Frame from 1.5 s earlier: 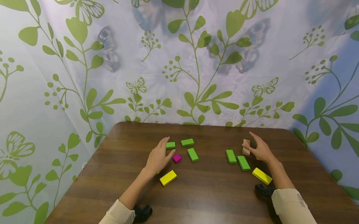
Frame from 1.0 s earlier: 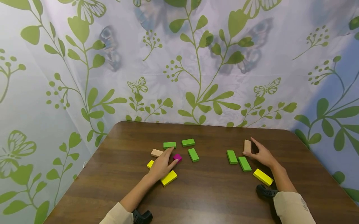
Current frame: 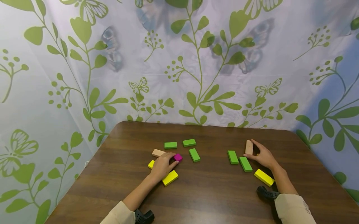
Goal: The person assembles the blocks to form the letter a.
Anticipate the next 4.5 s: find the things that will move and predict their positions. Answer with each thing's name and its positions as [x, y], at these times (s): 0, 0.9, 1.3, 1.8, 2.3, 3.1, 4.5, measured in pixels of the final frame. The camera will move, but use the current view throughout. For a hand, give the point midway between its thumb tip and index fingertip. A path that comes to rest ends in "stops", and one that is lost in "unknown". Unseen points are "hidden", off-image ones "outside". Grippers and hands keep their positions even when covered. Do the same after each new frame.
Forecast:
small magenta block: [178, 157] [198, 170] [203, 181] [203, 182] [206, 181] [208, 173] [209, 169]
natural wood block: [249, 147] [223, 148] [212, 159] [211, 163] [211, 162] [210, 160] [209, 157]
left hand: [180, 158] [200, 172] [205, 182] [205, 182] [207, 181] [209, 173] [197, 153]
right hand: [253, 148] [225, 148] [214, 159] [212, 162] [213, 160] [213, 159] unknown

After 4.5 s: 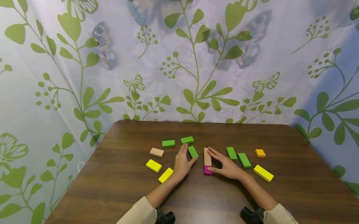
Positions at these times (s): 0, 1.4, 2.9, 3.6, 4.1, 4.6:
green block: [193, 152] [201, 177] [208, 179] stops
left hand: [195, 151] [203, 177] [208, 179] stops

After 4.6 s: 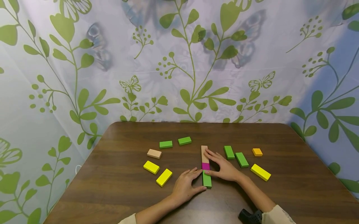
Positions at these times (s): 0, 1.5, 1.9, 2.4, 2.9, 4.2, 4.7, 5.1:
green block: [185, 141] [185, 141] [185, 141] [185, 141] [185, 141] [186, 141] [194, 145] [195, 146]

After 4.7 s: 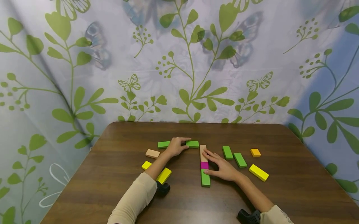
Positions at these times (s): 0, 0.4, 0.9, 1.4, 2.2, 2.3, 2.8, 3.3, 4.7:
green block: [164, 144] [164, 144] [164, 144] [164, 144] [165, 142] [167, 142] [178, 146] stops
left hand: [193, 143] [194, 144] [192, 142] [174, 137] [166, 143] [169, 143] [179, 146] stops

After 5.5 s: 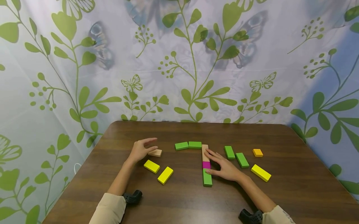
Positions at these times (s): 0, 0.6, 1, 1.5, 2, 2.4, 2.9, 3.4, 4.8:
natural wood block: [155, 152] [154, 152] [155, 153] [177, 150] [194, 163] stops
yellow block: [165, 175] [165, 175] [165, 175] [165, 175] [165, 175] [165, 175] [165, 175] [165, 175] [175, 167]
left hand: [159, 144] [155, 152] [155, 152] [177, 151] [194, 162] [196, 164] [196, 164] [183, 159] [179, 168]

